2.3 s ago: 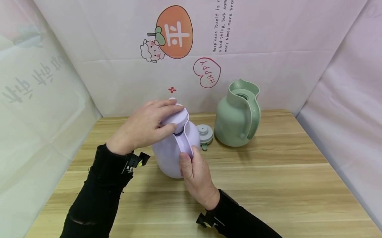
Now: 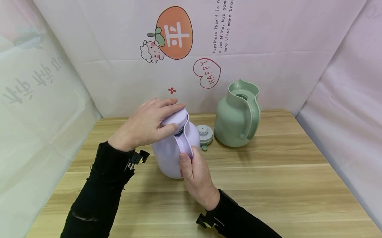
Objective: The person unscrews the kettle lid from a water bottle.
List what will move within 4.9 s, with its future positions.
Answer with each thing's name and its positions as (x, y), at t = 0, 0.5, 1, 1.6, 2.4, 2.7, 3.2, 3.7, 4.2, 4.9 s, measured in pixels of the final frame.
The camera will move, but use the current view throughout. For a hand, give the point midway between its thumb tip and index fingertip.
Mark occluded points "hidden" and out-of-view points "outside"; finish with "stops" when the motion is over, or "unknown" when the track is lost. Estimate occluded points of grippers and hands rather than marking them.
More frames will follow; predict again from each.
purple thermos kettle: (176, 149) (176, 149) (176, 149) (176, 149) (175, 148) (175, 147) (174, 145) (171, 140) (171, 136) (169, 131)
purple kettle lid: (174, 116) (174, 117) (175, 116) (174, 116) (173, 114) (168, 108) (138, 98) (123, 111) (125, 120) (132, 128)
left hand: (185, 116) (186, 115) (187, 115) (184, 115) (183, 109) (175, 99) (136, 86) (120, 103) (124, 115) (135, 126)
right hand: (185, 157) (185, 158) (185, 157) (185, 157) (185, 157) (185, 157) (185, 157) (181, 151) (179, 145) (176, 138)

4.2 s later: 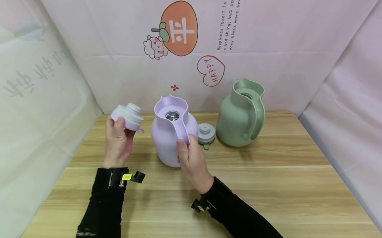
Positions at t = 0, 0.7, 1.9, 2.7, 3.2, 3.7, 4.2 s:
purple thermos kettle: (174, 134) (173, 130) (172, 124) (172, 122) (172, 120) stops
purple kettle lid: (128, 117) (133, 125) (141, 135) (145, 138) stops
left hand: (126, 112) (137, 124) (147, 136) stops
right hand: (183, 144) (180, 136) (178, 129) (178, 126) (177, 124) (176, 123) (173, 122)

